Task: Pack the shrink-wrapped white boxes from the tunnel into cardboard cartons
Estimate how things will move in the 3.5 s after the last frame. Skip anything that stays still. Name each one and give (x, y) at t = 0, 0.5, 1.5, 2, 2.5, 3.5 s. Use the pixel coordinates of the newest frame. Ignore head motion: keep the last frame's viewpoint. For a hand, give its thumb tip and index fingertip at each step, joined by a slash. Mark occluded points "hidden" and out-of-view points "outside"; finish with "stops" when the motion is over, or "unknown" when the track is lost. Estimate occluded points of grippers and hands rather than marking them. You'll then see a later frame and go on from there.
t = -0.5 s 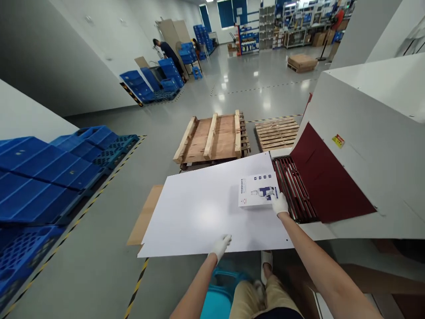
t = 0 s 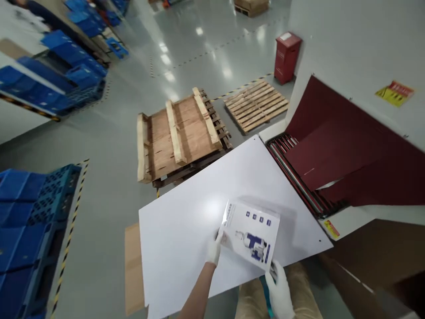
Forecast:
white pump box: (249, 234) (230, 258) (197, 297) (196, 305) stops
white pump box: hidden (290, 178) (290, 178) (266, 194) (238, 238) (238, 259)
left hand: (223, 229)/(224, 226) (196, 239)/(203, 239) (181, 262)/(183, 252) unknown
right hand: (267, 267)/(271, 256) (242, 295)/(241, 294) (226, 313)/(226, 296) (295, 221)/(292, 210) (256, 308)/(257, 283) (247, 309)/(250, 287)

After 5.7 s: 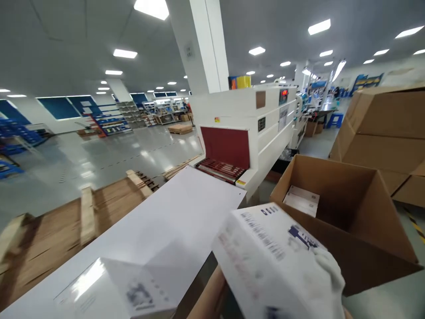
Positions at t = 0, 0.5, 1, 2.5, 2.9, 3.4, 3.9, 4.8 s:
white pump box: hidden hidden (233, 159) (233, 159) (193, 185) (191, 212) (191, 208) (190, 207)
white pump box: hidden (331, 214) (337, 190) (316, 222) stops

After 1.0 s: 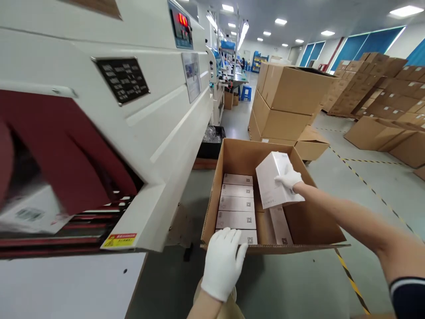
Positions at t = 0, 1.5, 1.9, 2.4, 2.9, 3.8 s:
white pump box: (33, 213) (33, 213) outside hidden hidden hidden
white pump box: (278, 180) (261, 217) stops
left hand: (243, 242)/(243, 233) outside unknown
right hand: (276, 178)/(289, 167) (215, 186)/(219, 177) outside unknown

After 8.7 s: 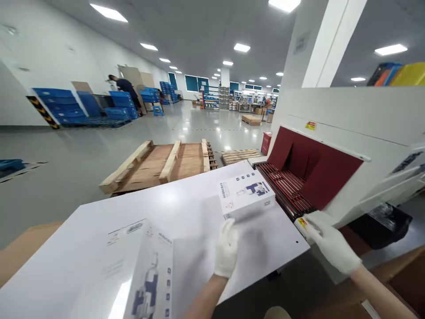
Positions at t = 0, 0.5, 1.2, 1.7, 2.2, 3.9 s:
white pump box: (246, 194) (237, 198) (226, 261) (232, 235) (232, 235) outside
left hand: (236, 232)/(237, 223) (200, 222)/(201, 215) (154, 270)/(166, 256) (192, 256)/(198, 243) (177, 240)/(177, 225) outside

